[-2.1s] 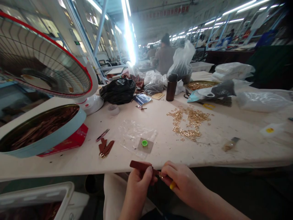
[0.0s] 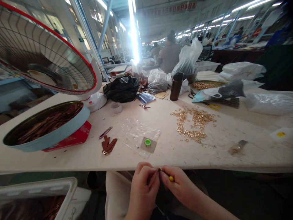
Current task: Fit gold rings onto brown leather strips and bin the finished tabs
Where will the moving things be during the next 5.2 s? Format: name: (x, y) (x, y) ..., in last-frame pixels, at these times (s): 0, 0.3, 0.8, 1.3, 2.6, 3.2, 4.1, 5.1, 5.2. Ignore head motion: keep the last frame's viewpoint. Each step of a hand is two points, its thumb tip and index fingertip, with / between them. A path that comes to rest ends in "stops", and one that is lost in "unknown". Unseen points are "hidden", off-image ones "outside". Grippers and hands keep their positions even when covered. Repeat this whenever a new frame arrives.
yellow-handled awl: (172, 178) (172, 179) (178, 183) (180, 186) (178, 173) (175, 170) (166, 137) (162, 134) (159, 134)
brown leather strip: (153, 177) (154, 177) (148, 166) (152, 168) (168, 164) (166, 160) (140, 144) (138, 144) (138, 145)
left hand: (157, 173)/(160, 177) (158, 175)/(160, 179) (155, 170)/(154, 171) (161, 176)/(159, 177) (166, 177)/(170, 181) (163, 172)/(163, 178) (141, 151)/(141, 157) (138, 151)/(138, 157) (138, 152)/(138, 158)
right hand: (159, 173)/(166, 186) (160, 173)/(165, 185) (163, 181)/(162, 179) (166, 180)/(164, 186) (163, 170)/(162, 172) (161, 167)/(161, 170) (165, 128)/(160, 136) (162, 125)/(157, 133) (160, 126)/(156, 133)

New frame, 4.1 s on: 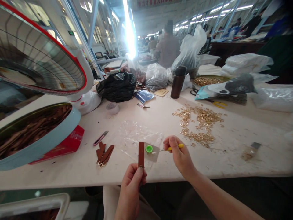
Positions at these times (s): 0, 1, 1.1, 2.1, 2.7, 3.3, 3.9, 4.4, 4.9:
yellow-handled awl: (173, 148) (168, 143) (164, 144) (180, 147) (207, 185) (187, 186) (183, 193) (192, 217) outside
brown leather strip: (141, 156) (138, 155) (138, 156) (143, 156) (160, 170) (166, 173) (166, 172) (173, 196) outside
small gold ring: hidden hidden hidden (143, 168) (160, 187) hidden hidden hidden hidden
left hand: (143, 167)/(143, 174) (139, 164)/(139, 172) (139, 166)/(139, 172) (145, 169)/(146, 176) (163, 191)/(161, 198) (163, 192)/(165, 200) (163, 189)/(161, 196) (169, 218)/(170, 218) outside
right hand: (171, 137)/(165, 146) (167, 132)/(161, 141) (166, 134)/(160, 142) (188, 133)/(177, 142) (217, 160)/(201, 177) (170, 180)/(170, 190) (162, 189)/(164, 192) (168, 216)/(170, 216) outside

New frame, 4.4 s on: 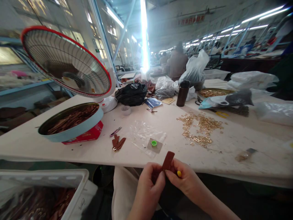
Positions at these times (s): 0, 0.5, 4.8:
yellow-handled awl: (179, 174) (174, 201) hidden
brown leather strip: (168, 162) (154, 177) hidden
left hand: (164, 172)/(164, 174) (154, 194)/(155, 200) (72, 113)/(70, 112)
right hand: (164, 172)/(165, 173) (153, 199)/(157, 200) unknown

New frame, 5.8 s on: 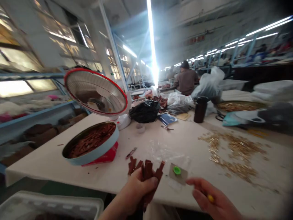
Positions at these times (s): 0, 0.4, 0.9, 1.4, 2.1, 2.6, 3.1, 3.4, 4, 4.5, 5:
yellow-handled awl: (211, 199) (233, 195) (241, 182) (231, 173) (239, 210) (231, 206) (231, 194) (226, 192) (241, 204) (235, 202) (238, 208)
bunch of brown leather strips: (147, 177) (167, 189) (190, 191) (188, 198) (193, 205) (189, 200) (190, 194) (202, 211) (191, 199) (186, 198) (195, 206)
brown leather strip: (158, 174) (196, 180) (201, 193) (199, 199) (202, 203) (197, 199) (198, 191) (204, 202) (195, 192) (191, 191) (203, 196)
small gold ring: hidden hidden hidden hidden (216, 207) (215, 201) (213, 196) (214, 197) (216, 198) (211, 194) (215, 198)
left hand: (153, 174)/(151, 175) (183, 183)/(178, 189) (203, 187)/(197, 193) (202, 194)/(203, 206) (208, 204)/(204, 203) (202, 194)/(197, 195) (203, 192)/(199, 191) (209, 206)/(211, 203) (204, 191)/(199, 192) (199, 189)/(193, 190) (205, 199)/(203, 198)
right hand: (190, 191)/(184, 184) (212, 185)/(213, 195) (238, 180)/(231, 180) (231, 175)/(231, 176) (216, 202)/(211, 203) (212, 200)/(204, 196) (210, 190)/(209, 192) (212, 195)/(210, 196) (217, 198)/(217, 205) (212, 193)/(213, 199) (215, 196)/(216, 207)

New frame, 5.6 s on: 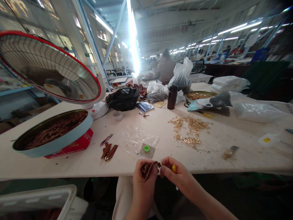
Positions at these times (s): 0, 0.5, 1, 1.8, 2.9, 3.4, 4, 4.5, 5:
yellow-handled awl: (174, 169) (168, 169) (169, 169) (173, 181) (172, 166) (173, 171) (164, 146) (155, 140) (155, 140)
bunch of brown leather strips: (146, 170) (145, 166) (149, 167) (148, 178) (153, 170) (152, 174) (135, 163) (131, 159) (132, 159)
brown leather strip: (152, 167) (150, 161) (153, 163) (151, 159) (165, 158) (164, 158) (145, 152) (141, 150) (140, 151)
small gold ring: (159, 167) (157, 170) (158, 172) (159, 175) hidden hidden hidden hidden hidden
left hand: (157, 166)/(154, 167) (155, 162)/(153, 168) (157, 162)/(155, 167) (157, 169)/(156, 175) (162, 169)/(160, 170) (162, 171)/(160, 175) (142, 157)/(141, 160) (137, 154)/(136, 158) (138, 154)/(137, 158)
right hand: (161, 165)/(162, 172) (156, 163)/(159, 173) (157, 163)/(161, 172) (162, 174)/(160, 176) (160, 164)/(159, 165) (160, 165)/(158, 168) (163, 136)/(159, 145) (152, 134)/(151, 140) (153, 134)/(152, 140)

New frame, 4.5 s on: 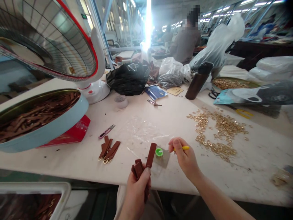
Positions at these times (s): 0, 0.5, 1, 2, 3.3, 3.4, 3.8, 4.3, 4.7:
yellow-handled awl: (178, 149) (178, 149) (250, 194) outside (175, 193) (173, 212) outside outside outside
bunch of brown leather strips: (139, 172) (140, 174) (159, 191) (171, 219) (86, 173) (94, 174) (134, 184) (156, 209) (166, 212)
brown leather strip: (151, 155) (150, 156) (170, 161) (190, 186) (113, 152) stops
small gold ring: hidden hidden (171, 181) hidden (105, 165) stops
brown leather strip: hidden hidden hidden hidden hidden hidden hidden (170, 213) (165, 191)
left hand: (149, 167)/(146, 169) (150, 168)/(147, 169) (177, 188)/(169, 185) outside (99, 162)/(100, 169) (104, 164)/(105, 166) (137, 174)/(139, 175) (169, 200)/(165, 204) (185, 208)/(179, 212)
right hand: (174, 140)/(170, 146) (176, 140)/(171, 147) (264, 170)/(235, 181) outside (154, 192)/(159, 201) (153, 204)/(159, 214) (176, 218)/outside outside (184, 211)/outside

